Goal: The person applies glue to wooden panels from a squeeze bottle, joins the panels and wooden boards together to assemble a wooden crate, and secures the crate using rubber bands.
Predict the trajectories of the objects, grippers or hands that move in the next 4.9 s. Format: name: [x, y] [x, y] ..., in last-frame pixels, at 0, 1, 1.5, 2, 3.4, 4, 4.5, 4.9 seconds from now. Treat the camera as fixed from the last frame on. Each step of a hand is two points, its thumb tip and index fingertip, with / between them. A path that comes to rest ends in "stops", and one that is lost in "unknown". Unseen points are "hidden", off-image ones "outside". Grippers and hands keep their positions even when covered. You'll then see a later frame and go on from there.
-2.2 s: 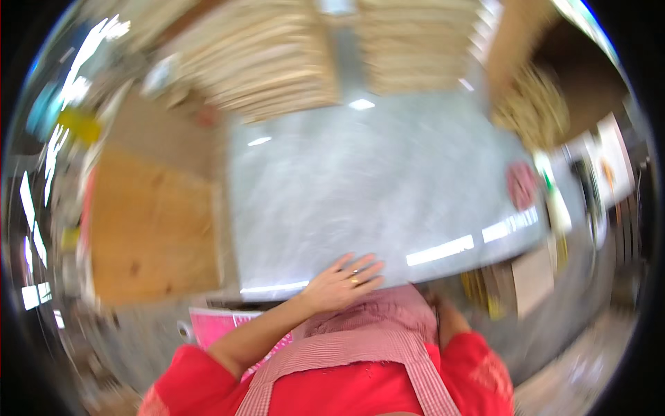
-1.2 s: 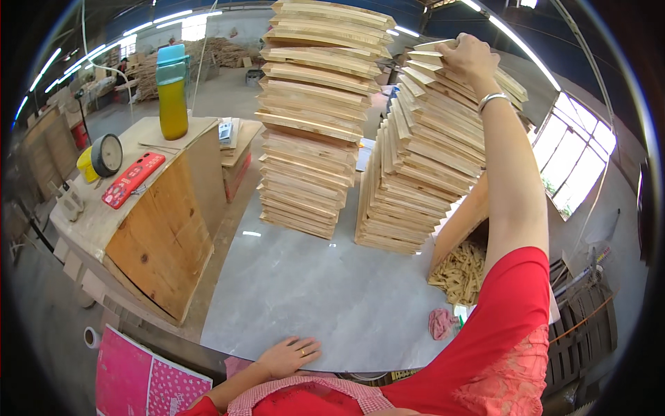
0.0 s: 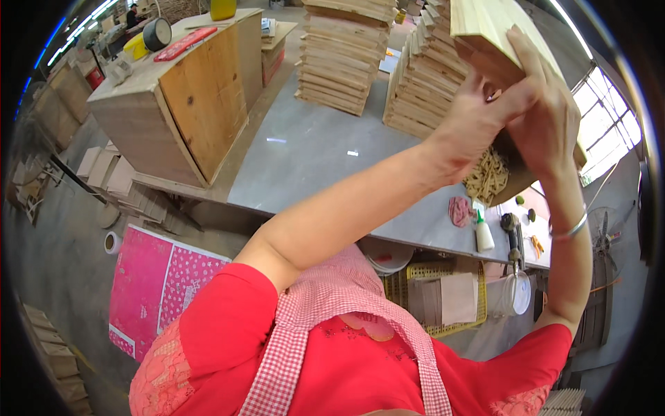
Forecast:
pine panel with small dark knots: [504, 42] [341, 188] [327, 174] [332, 178] [372, 186] [373, 179] [359, 188] [358, 188]
light pine panel: [497, 64] [423, 163] [394, 197] [394, 197] [338, 217] [396, 212] stops
left hand: [525, 97]/[514, 76] [273, 222]/[274, 223] [272, 228]/[266, 222] [278, 197]/[289, 189] [317, 182]/[306, 182] [315, 212]/[303, 200] [307, 228]/[283, 206] [312, 226]/[287, 205]
right hand: [515, 77]/[512, 32] [359, 173]/[370, 157] [372, 134]/[387, 129] [414, 168]/[423, 152] [435, 196]/[441, 190] [418, 156]/[427, 155] [399, 164]/[410, 160] [399, 163]/[411, 159]

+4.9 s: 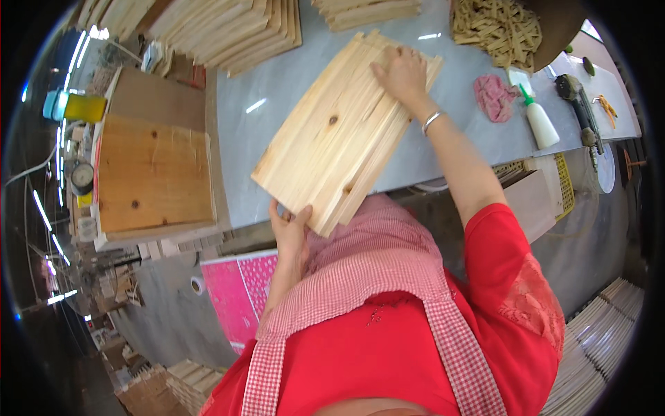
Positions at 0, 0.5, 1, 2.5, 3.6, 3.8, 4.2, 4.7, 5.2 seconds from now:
pine panel with small dark knots: [338, 135] [297, 158] [297, 158] [340, 133] [346, 122] [339, 135] stops
left hand: [309, 209]/[279, 197] [217, 231]/[201, 223] [139, 354]/[115, 359] [307, 208]/[311, 206] [310, 206]/[309, 199] [223, 170]/[219, 165] unknown
right hand: [375, 68]/[387, 53] [420, 50]/[421, 23] [589, 117]/[599, 63] [419, 62]/[420, 57] [377, 73]/[384, 61] [373, 83]/[382, 68] stops

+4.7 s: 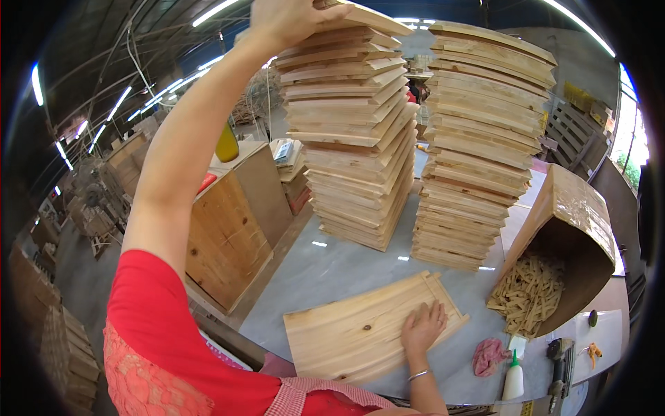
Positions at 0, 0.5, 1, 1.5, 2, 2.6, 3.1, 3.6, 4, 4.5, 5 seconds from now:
cross-braced pine panel with dark end knot: [343, 15] [164, 101] [312, 327] [329, 326] [291, 297] [314, 325] [311, 327] [297, 344] [332, 378] [324, 379] [343, 362]
cross-braced pine panel with large knots: [343, 23] [155, 128] [308, 348] [307, 356] [305, 367] [305, 367] [304, 373] [286, 305] [321, 345] [317, 343] [325, 342]
left hand: [351, 10]/[334, 4] [112, 44]/[104, 34] [247, 314]/[256, 312] [268, 325]/[269, 326] [224, 324]/[212, 299] [267, 358]/[279, 352] [274, 363]/[286, 359] [226, 282]/[235, 268] [262, 321]/[274, 317] [256, 344]/[254, 336] [260, 354]/[262, 346]
right hand: [414, 314]/[425, 305] [413, 312]/[423, 303] [450, 289]/[451, 288] [414, 283]/[422, 277] [399, 255]/[400, 244] [433, 317]/[437, 303] [434, 316]/[437, 303] [430, 321]/[434, 306] [452, 312]/[458, 300] [388, 304]/[398, 293] [393, 292]/[407, 286]

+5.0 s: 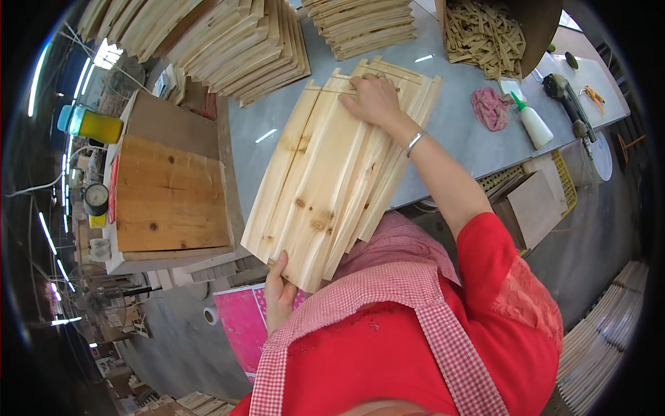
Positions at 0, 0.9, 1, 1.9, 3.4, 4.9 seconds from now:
white glue bottle with green nozzle: [534, 125] [534, 125] [534, 125] [534, 125] [534, 125] [419, 59]
cross-braced pine panel with large knots: [312, 182] [310, 175] [311, 175] [311, 178] [316, 170] [323, 173]
left hand: [283, 254]/[282, 245] [279, 234]/[279, 228] unknown
right hand: [346, 97]/[357, 85] [356, 93]/[367, 88] [356, 92]/[369, 85] [354, 98]/[355, 91] [354, 102]/[354, 91] [416, 61]/[434, 52]

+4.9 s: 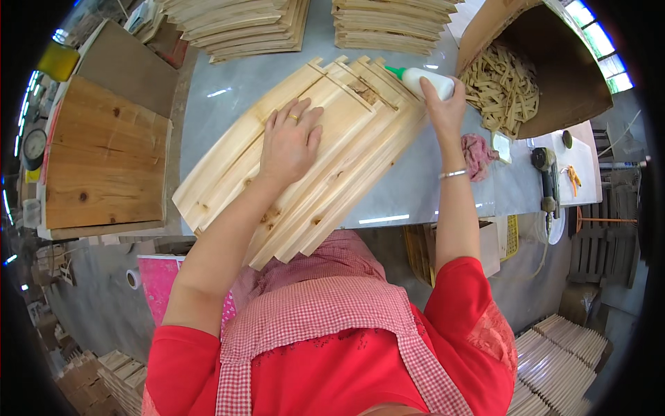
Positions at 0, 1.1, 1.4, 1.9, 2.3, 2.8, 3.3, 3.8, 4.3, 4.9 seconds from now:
white glue bottle with green nozzle: [426, 82] [397, 69] [435, 98] [391, 79] [409, 93] [380, 82] [381, 91] [411, 139] [420, 144] [341, 227]
right hand: [422, 82]/[443, 80] [393, 66]/[418, 66] [433, 96]/[454, 91] [392, 73]/[414, 75] [410, 91]/[434, 83] [384, 77]/[405, 77] [381, 88]/[405, 78] [403, 148]/[430, 135] [424, 141]/[432, 148] [348, 226]/[366, 213]

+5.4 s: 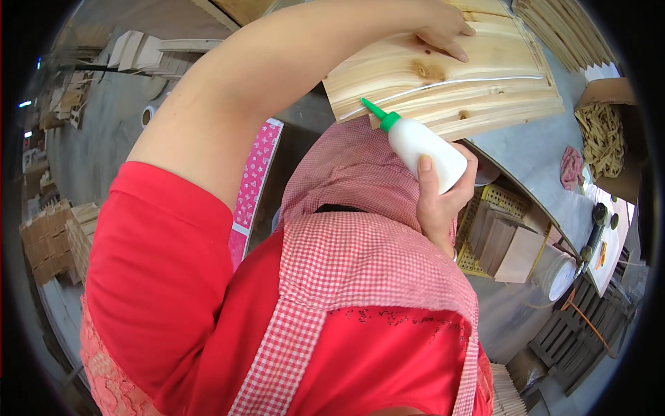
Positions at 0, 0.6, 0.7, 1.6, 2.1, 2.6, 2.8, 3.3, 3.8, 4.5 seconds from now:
white glue bottle with green nozzle: [423, 151] [555, 145] [559, 140] [482, 157] [428, 164] [553, 155] [563, 148] [550, 152] [465, 178] [497, 201]
left hand: [460, 63]/[465, 35] [435, 62]/[461, 32] [433, 62]/[460, 32] [439, 60]/[463, 28] [442, 62]/[464, 30] [431, 61]/[459, 31] [432, 63]/[460, 31] [433, 60]/[459, 29] [440, 58]/[460, 25] [279, 58]/[291, 63]
right hand: [421, 157]/[448, 146] [562, 150]/[556, 157] [566, 144]/[559, 152] [486, 161]/[497, 162] [428, 170]/[449, 158] [560, 161]/[555, 165] [569, 150]/[564, 158] [555, 154]/[551, 161] [467, 182]/[482, 178] [508, 213]/[509, 201]

